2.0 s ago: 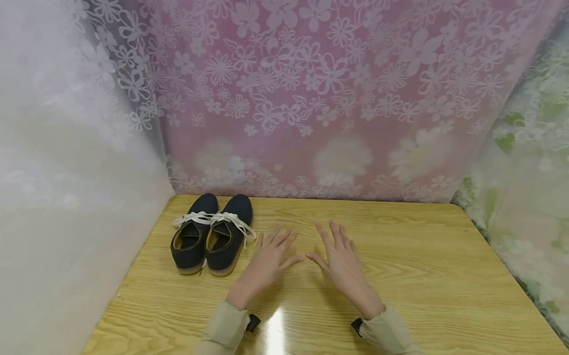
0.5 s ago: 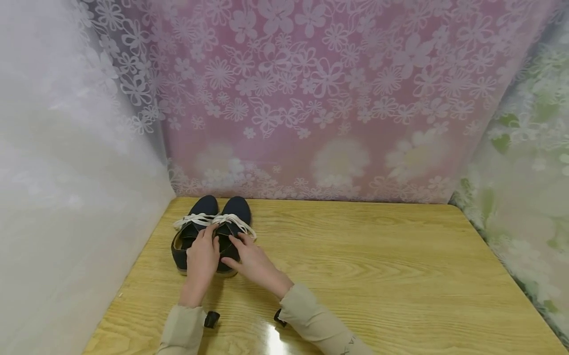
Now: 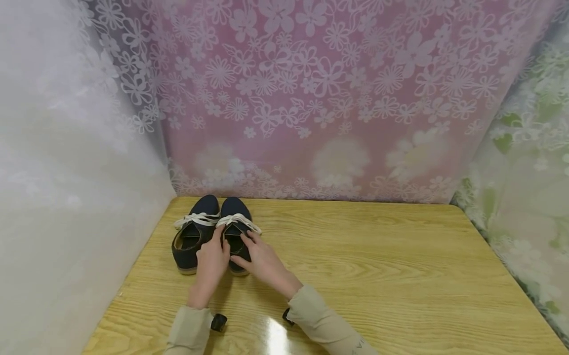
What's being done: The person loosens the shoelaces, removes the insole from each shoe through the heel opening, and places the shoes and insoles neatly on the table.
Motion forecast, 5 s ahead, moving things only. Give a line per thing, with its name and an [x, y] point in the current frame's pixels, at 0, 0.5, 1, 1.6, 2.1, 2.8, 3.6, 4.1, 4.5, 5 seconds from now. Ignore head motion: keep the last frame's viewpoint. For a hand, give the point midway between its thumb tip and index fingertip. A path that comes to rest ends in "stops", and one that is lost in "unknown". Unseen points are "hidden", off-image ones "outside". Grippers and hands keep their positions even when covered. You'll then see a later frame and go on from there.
navy shoe with white laces: [236, 235] [246, 238] [255, 241] [258, 240] [260, 240] [265, 243] [272, 249] [273, 248] [280, 250] [287, 255]
left hand: [231, 232] [241, 237] [254, 242] [252, 224] [256, 228] [261, 239] [273, 248] [274, 243] [280, 246] [288, 251]
right hand: [243, 245] [254, 248] [268, 252] [270, 247] [276, 247] [288, 248] [303, 249] [296, 246] [301, 248] [309, 251]

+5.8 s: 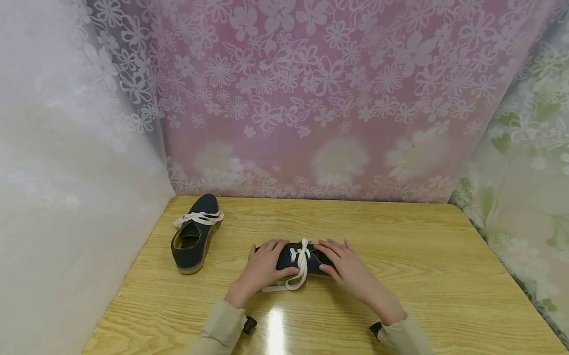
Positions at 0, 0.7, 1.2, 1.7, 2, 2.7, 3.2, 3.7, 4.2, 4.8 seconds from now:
left hand: [301, 254] [305, 258] [313, 258] stops
right hand: [322, 255] [327, 260] [320, 244] [316, 247] [319, 244] [328, 234] [332, 228] [320, 246] [329, 231] [338, 225]

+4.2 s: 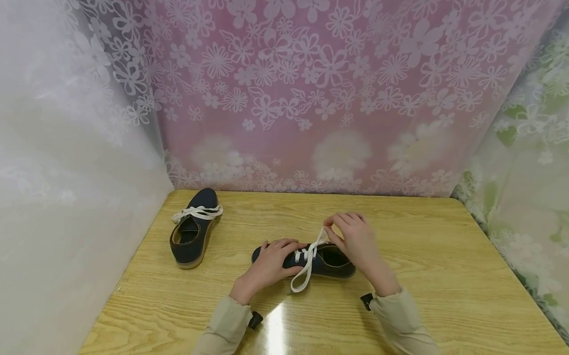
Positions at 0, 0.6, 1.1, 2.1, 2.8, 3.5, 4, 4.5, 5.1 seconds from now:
right hand: [330, 227] [339, 221] [316, 239] [349, 212] [319, 233] [336, 220] [325, 229] [321, 239] [326, 229]

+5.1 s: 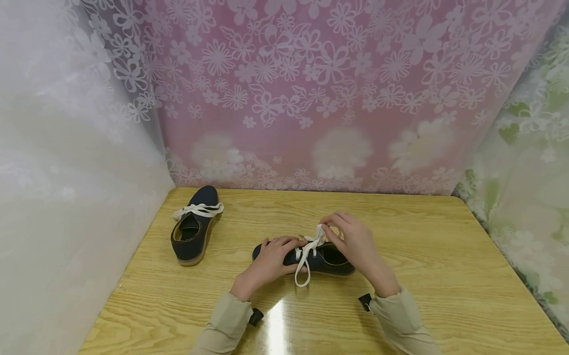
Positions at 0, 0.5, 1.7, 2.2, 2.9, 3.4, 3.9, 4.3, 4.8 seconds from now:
right hand: [327, 227] [343, 212] [313, 246] [332, 220] [327, 233] [317, 258] [312, 240] [314, 245] [324, 222]

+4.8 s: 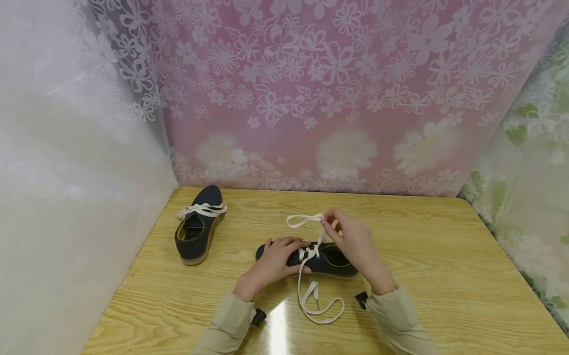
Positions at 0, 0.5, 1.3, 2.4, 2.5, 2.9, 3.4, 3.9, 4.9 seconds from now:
right hand: [328, 223] [322, 242] [324, 245] [319, 257] [319, 255] [316, 252] [322, 246] [317, 241] [324, 231]

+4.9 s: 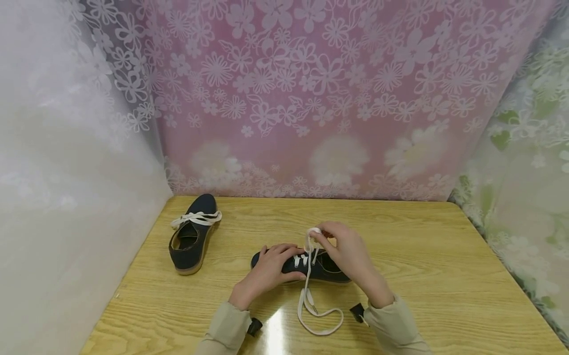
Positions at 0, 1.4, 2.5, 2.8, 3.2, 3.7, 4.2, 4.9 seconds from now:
right hand: [317, 237] [325, 236] [324, 233] [333, 228] [346, 223] [319, 252] [311, 258] [325, 234]

